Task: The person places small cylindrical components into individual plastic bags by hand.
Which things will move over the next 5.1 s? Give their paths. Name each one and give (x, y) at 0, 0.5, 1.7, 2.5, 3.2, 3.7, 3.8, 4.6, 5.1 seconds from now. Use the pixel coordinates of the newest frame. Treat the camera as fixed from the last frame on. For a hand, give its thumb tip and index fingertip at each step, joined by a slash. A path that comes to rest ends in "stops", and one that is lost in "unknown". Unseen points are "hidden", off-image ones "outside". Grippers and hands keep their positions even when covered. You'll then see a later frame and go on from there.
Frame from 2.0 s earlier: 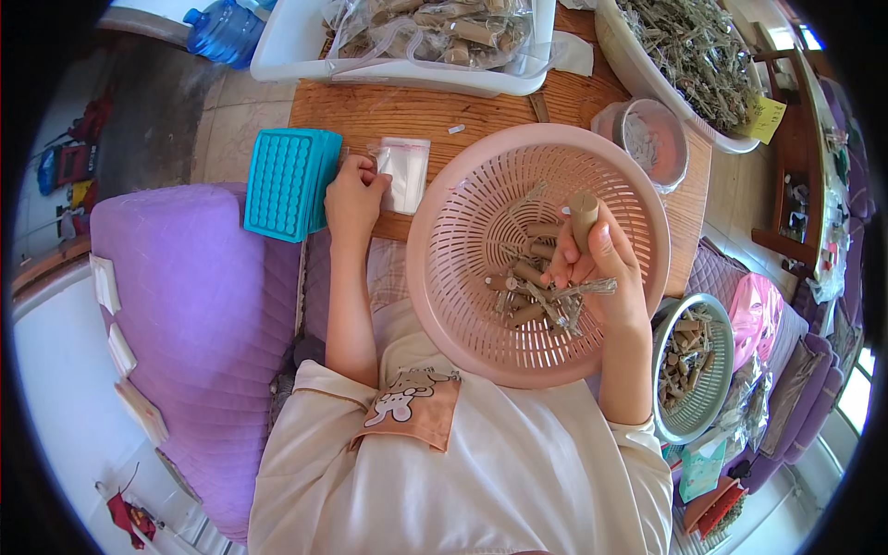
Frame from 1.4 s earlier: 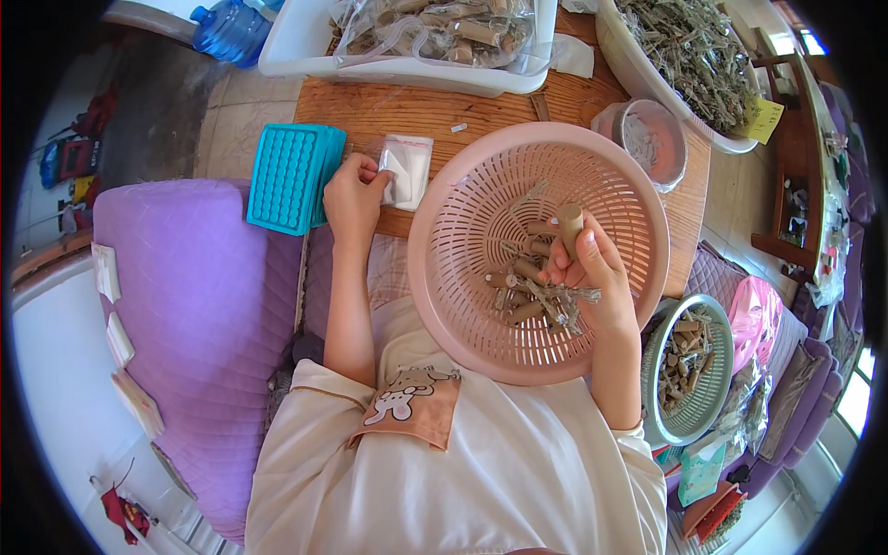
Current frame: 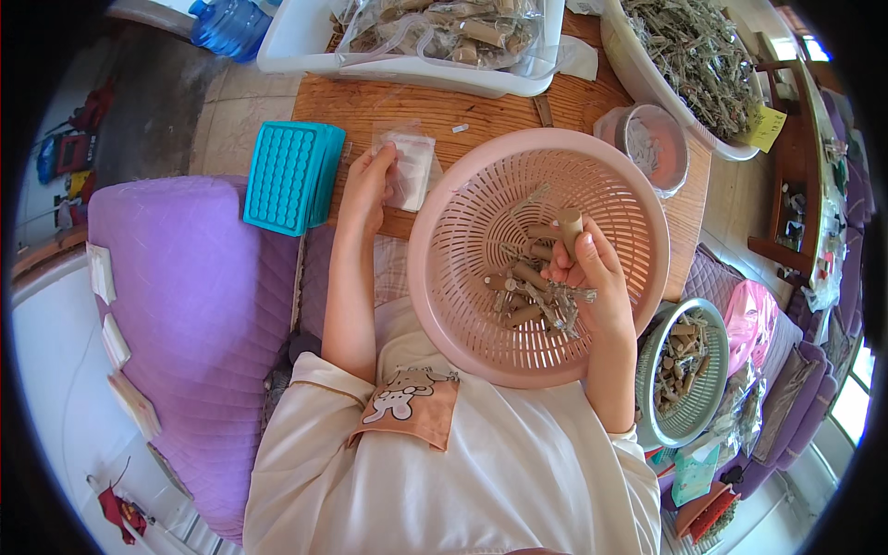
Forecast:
tan cylindrical component with cord: (570, 230) (566, 233) (561, 238) (596, 244) (553, 258) (546, 252) (543, 243) (521, 246) (526, 270)
small clear plastic bag: (397, 157) (403, 149) (576, 259) (523, 230) (521, 260) (513, 262) (514, 260) (529, 250) (529, 266)
left hand: (388, 144)/(397, 154) (394, 138)/(404, 130) (553, 304)/(558, 290) (496, 249)/(495, 209) (528, 285)/(530, 232) (533, 282)/(525, 241) (537, 278)/(529, 238) (535, 249)/(542, 224) (541, 270)/(544, 235)
right hand: (586, 230)/(556, 226) (580, 230)/(552, 229) (547, 271)/(555, 241) (585, 257)/(609, 220) (566, 267)/(568, 241) (553, 263)/(560, 232) (550, 255)/(561, 224) (581, 260)/(606, 216) (552, 272)/(557, 242)

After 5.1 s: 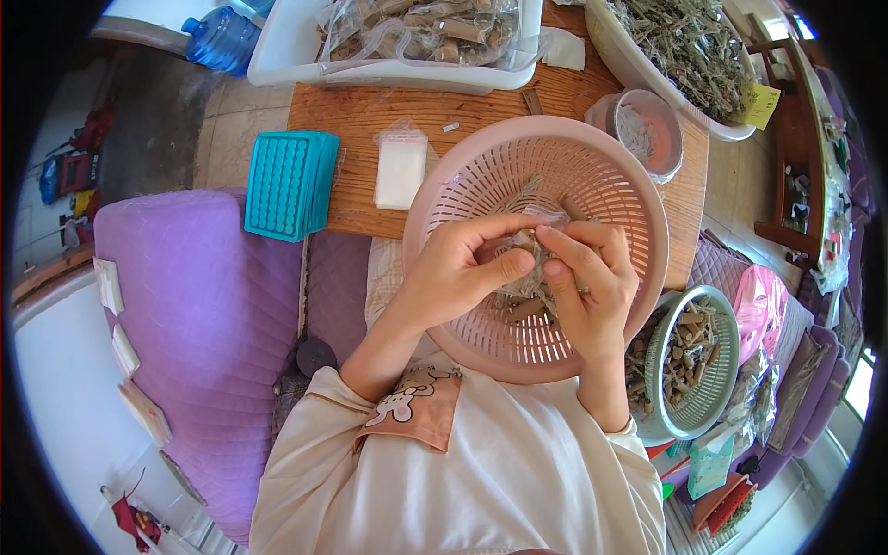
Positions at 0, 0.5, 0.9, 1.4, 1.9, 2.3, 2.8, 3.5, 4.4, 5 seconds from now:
tan cylindrical component with cord: (519, 264) (518, 278) (539, 264) (539, 283) stops
small clear plastic bag: (523, 259) (523, 269) (544, 257) (543, 276) (544, 271) (533, 279) stops
left hand: (533, 262)/(536, 228) (537, 253)/(544, 229) (551, 262)/(554, 223) (547, 261)/(549, 241) (545, 267)/(537, 242) (538, 268)/(526, 246) (534, 272)/(524, 238) (530, 273)/(531, 246) stops
right hand: (546, 265)/(549, 234) (530, 266)/(541, 243) (562, 247)/(554, 200) (544, 251)/(543, 219) (554, 248)/(554, 220) (541, 252)/(539, 227) (551, 246)/(549, 223) (535, 254)/(548, 226) (543, 242)/(546, 226) (542, 247)/(545, 226)

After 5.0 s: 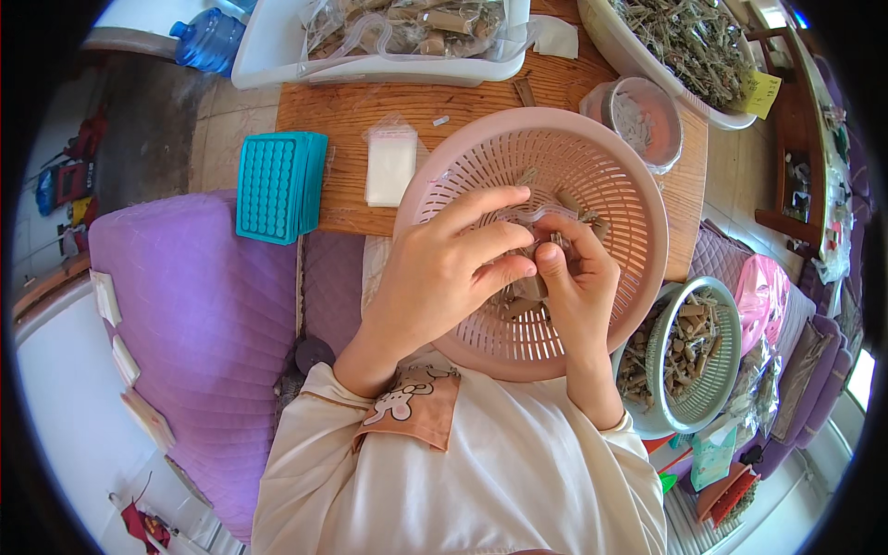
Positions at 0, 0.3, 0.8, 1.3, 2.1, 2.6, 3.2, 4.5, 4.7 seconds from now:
tan cylindrical component with cord: (527, 282) (524, 274) (527, 276) (523, 284) (535, 281) (536, 262) (529, 260) (527, 288) (522, 284)
left hand: (527, 272)/(520, 243) (532, 283)/(528, 239) (526, 272)/(518, 239) (522, 245)/(524, 223) (414, 163)/(420, 161) (491, 204)/(505, 212) (549, 277)/(518, 255) (543, 260)/(530, 238) (526, 238)/(515, 227)
right hand: (534, 244)/(537, 221) (538, 242)/(537, 221) (541, 241)/(537, 221) (536, 241)/(529, 231) (548, 257)/(541, 230) (578, 241)/(553, 215) (561, 242)/(543, 211) (557, 243)/(538, 217) (564, 246)/(540, 221)

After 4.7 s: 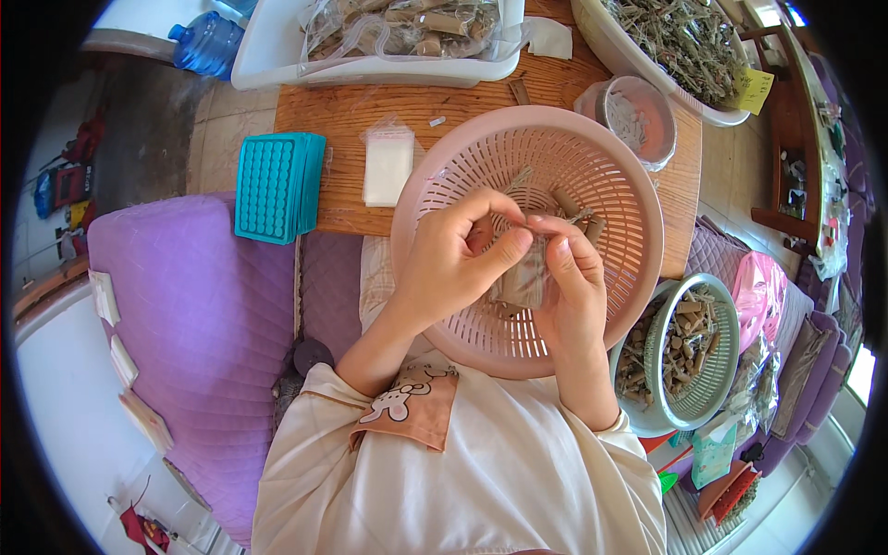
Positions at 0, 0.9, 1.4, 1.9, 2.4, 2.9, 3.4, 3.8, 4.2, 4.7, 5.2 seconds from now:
tan cylindrical component with cord: (519, 279) (520, 330) hidden hidden hidden hidden hidden hidden hidden hidden hidden
small clear plastic bag: (519, 273) (527, 327) hidden hidden hidden hidden hidden hidden hidden hidden hidden
tan cylindrical component with cord: hidden hidden hidden hidden hidden (542, 228) (523, 221) (517, 234) (527, 228) (571, 232) (538, 229)
small clear plastic bag: hidden (384, 165) (384, 165) (393, 162) (384, 157) (386, 183) (521, 286) (508, 275) (511, 263) (512, 232) (507, 231)
left hand: (522, 234)/(511, 223) (489, 314)/(497, 296) (371, 190)/(367, 184) (389, 154)/(365, 154) (375, 159)/(362, 152) (383, 208)/(363, 185) (512, 298)/(517, 261) (468, 261)/(486, 245) (489, 249)/(490, 216) (503, 265)/(492, 211) (513, 252)/(503, 203)
right hand: (560, 241)/(535, 216) (553, 256)/(542, 290) (486, 22)/(462, 5) (542, 222)/(539, 201) (519, 236)/(518, 217) (535, 231)/(533, 204) (525, 244)/(535, 207) (527, 281)/(532, 229) (532, 253)/(541, 218) (579, 252)/(591, 227) (556, 254)/(557, 218)

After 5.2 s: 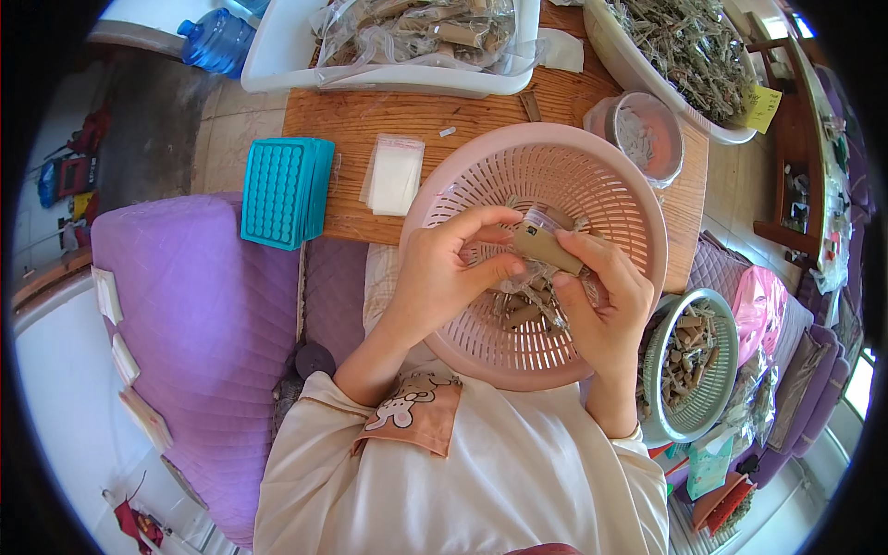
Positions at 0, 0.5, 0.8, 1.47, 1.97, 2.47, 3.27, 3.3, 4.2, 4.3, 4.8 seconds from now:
tan cylindrical component with cord: (547, 247) (541, 261) (531, 268) (516, 290) (518, 283) (521, 289) (507, 283) (506, 285) (509, 292) (513, 297) (533, 314)
small clear plastic bag: (516, 247) (511, 265) (512, 273) (524, 276) (526, 269) (525, 267) (504, 276) (502, 278) (514, 285) (519, 288) (534, 304)
left hand: (521, 267)/(513, 219) (530, 282)/(525, 235) (532, 293)/(528, 247) (539, 272)/(529, 222) (521, 248)/(505, 207) (537, 274)/(533, 239) (478, 222)/(480, 216) (463, 209)/(464, 203) (510, 239)/(499, 243) (509, 240)/(496, 248) (487, 268)/(471, 263)
right hand: (564, 272)/(567, 237) (564, 268)/(556, 242) (548, 275)/(544, 250) (528, 290)/(541, 255) (534, 260)/(527, 236) (538, 259)/(528, 236) (521, 272)/(512, 249) (520, 272)/(511, 250) (548, 266)/(527, 245) (548, 269)/(527, 248) (556, 244)/(572, 273)

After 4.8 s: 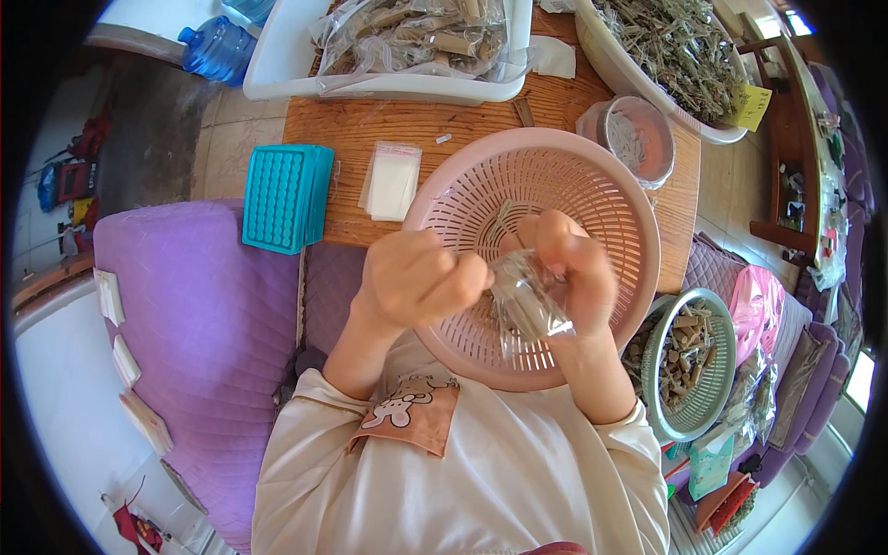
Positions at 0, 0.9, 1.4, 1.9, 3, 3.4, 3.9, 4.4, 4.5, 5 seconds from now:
tan cylindrical component with cord: hidden hidden hidden (556, 184) (561, 207) (565, 207) (520, 235) (494, 226) (496, 224) (580, 227)
small clear plastic bag: (393, 182) (393, 182) (390, 158) (369, 170) (350, 184) (578, 396) (532, 369) (502, 302) (498, 292) (487, 241)
left hand: (483, 268)/(467, 263) (383, 175)/(364, 174) (375, 175)/(366, 173) (373, 182)/(368, 187) (339, 186)/(361, 153) (532, 333)/(534, 321) (513, 285)/(522, 271) (489, 258)/(495, 242) (480, 249)/(489, 236) (476, 236)/(459, 192)
right hand: (548, 243)/(565, 270) (559, 221)/(553, 204) (547, 222)/(545, 211) (565, 214)/(551, 192) (568, 223)/(572, 196) (569, 229)/(568, 183) (526, 257)/(525, 208) (490, 262)/(511, 212) (497, 260)/(517, 212) (593, 254)/(602, 222)

